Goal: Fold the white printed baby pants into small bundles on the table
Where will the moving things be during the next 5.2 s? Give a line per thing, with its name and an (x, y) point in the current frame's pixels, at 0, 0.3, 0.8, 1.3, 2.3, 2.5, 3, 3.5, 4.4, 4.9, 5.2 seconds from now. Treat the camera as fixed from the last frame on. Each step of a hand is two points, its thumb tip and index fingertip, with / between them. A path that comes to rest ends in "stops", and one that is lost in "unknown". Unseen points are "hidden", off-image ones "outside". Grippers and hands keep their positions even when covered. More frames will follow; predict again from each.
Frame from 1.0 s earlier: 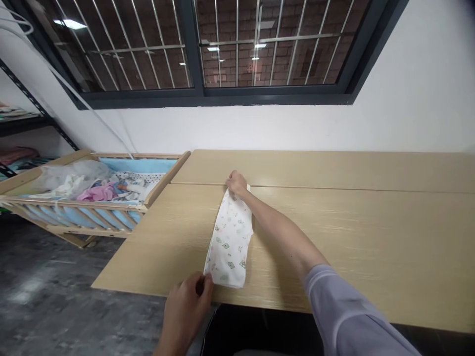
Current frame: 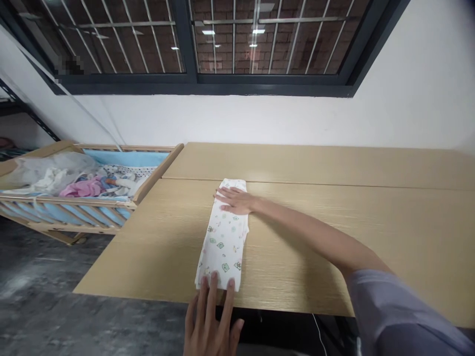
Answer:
white printed baby pants: (225, 237) (224, 238) (228, 230) (236, 229) (233, 206) (233, 206) (233, 215) (233, 211) (234, 204) stops
left hand: (227, 312)/(232, 284) (228, 312)/(234, 284) (214, 304)/(221, 285) unknown
right hand: (221, 209)/(215, 196) (224, 195)/(218, 184) (235, 323)/(226, 291) (258, 261)/(244, 258) (219, 237)/(204, 224) (218, 245)/(204, 232) (229, 202)/(220, 191) (243, 236)/(240, 226) (250, 193)/(247, 193) (238, 205)/(233, 189) (239, 212)/(237, 194)

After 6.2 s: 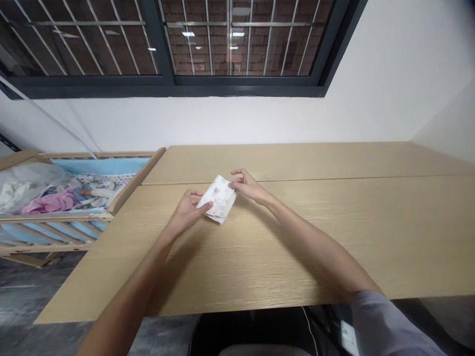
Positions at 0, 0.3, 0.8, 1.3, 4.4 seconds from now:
white printed baby pants: (218, 199) (224, 217) (223, 205) (222, 221) (141, 346)
left hand: (211, 202)/(204, 196) (221, 220)/(211, 209) (240, 243)/(224, 227) (236, 248)/(223, 230) unknown
right hand: (229, 187)/(230, 177) (226, 200)/(228, 190) (217, 224)/(204, 211) (221, 219)/(209, 208) (182, 336)/(173, 332)

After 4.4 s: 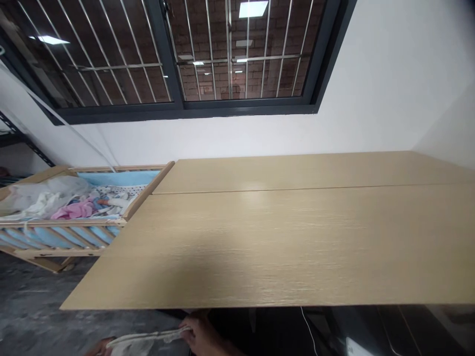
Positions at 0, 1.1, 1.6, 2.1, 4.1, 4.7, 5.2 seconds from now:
white printed baby pants: (145, 343) (231, 235) (232, 227) (231, 231) (208, 233) (208, 243) (217, 250)
right hand: (182, 337)/(175, 333) (253, 187)/(253, 187) (251, 191)/(250, 189) (250, 193)/(253, 195) (195, 266)/(182, 247) (206, 211)/(203, 199) (232, 318)/(221, 303)

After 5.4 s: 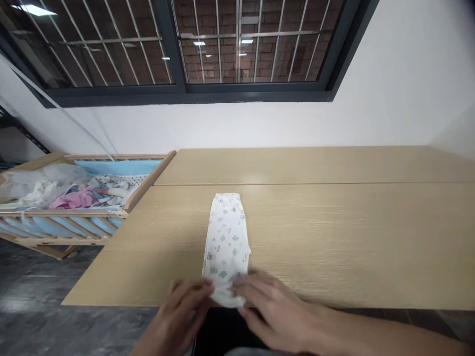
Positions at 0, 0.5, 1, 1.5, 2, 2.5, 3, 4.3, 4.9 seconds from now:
white printed baby pants: (227, 245) (228, 213) (228, 208) (228, 217) (228, 212) (229, 209) (229, 204) (232, 199) (235, 218)
left hand: (199, 299)/(214, 290) (220, 185)/(223, 188) (241, 255)/(230, 246) (236, 254)/(227, 236) (211, 236)/(217, 235) (214, 217)/(216, 219) (219, 195)/(218, 192) (219, 205)/(222, 200) (229, 223)/(222, 215)
right hand: (243, 305)/(232, 295) (237, 191)/(237, 192) (213, 241)/(200, 225) (221, 204)/(214, 194) (236, 236)/(233, 227) (245, 215)/(240, 217) (241, 192)/(239, 188) (242, 204)/(238, 191) (230, 203)/(232, 195)

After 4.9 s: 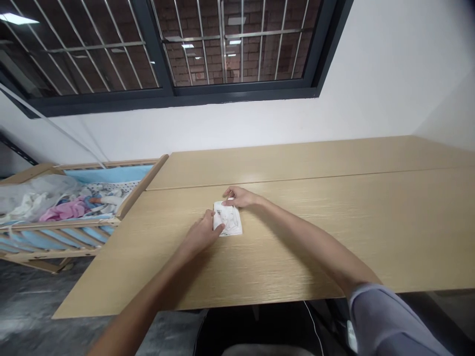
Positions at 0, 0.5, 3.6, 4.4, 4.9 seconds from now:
white printed baby pants: (228, 219) (226, 211) (166, 340) (118, 340) (215, 242)
left hand: (221, 224)/(215, 216) (246, 253)/(232, 236) unknown
right hand: (223, 204)/(225, 196) (224, 238)/(209, 228) (189, 332)/(182, 323) (173, 309)/(173, 293) (246, 187)/(239, 184)

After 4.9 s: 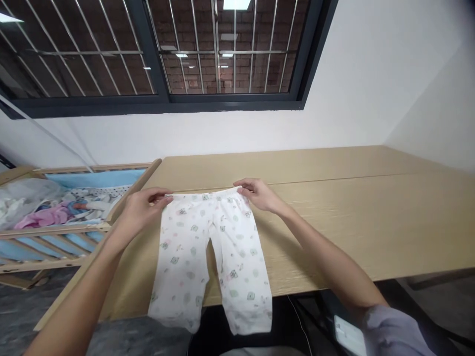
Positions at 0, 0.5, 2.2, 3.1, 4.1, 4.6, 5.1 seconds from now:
white printed baby pants: (210, 242) (222, 229) (198, 247) (199, 247) (203, 243) (201, 226) (206, 222)
left hand: (171, 197)/(170, 196) (202, 190)/(198, 188) (173, 291)/(173, 314) (204, 317)/(203, 285) (183, 324)/(199, 302) (179, 258)/(189, 244) (194, 201)/(196, 199)
right hand: (239, 190)/(233, 187) (242, 185)/(238, 185) (197, 195)/(197, 194) (186, 245)/(176, 232) (214, 318)/(211, 305) (216, 239)/(203, 240) (211, 199)/(210, 197)

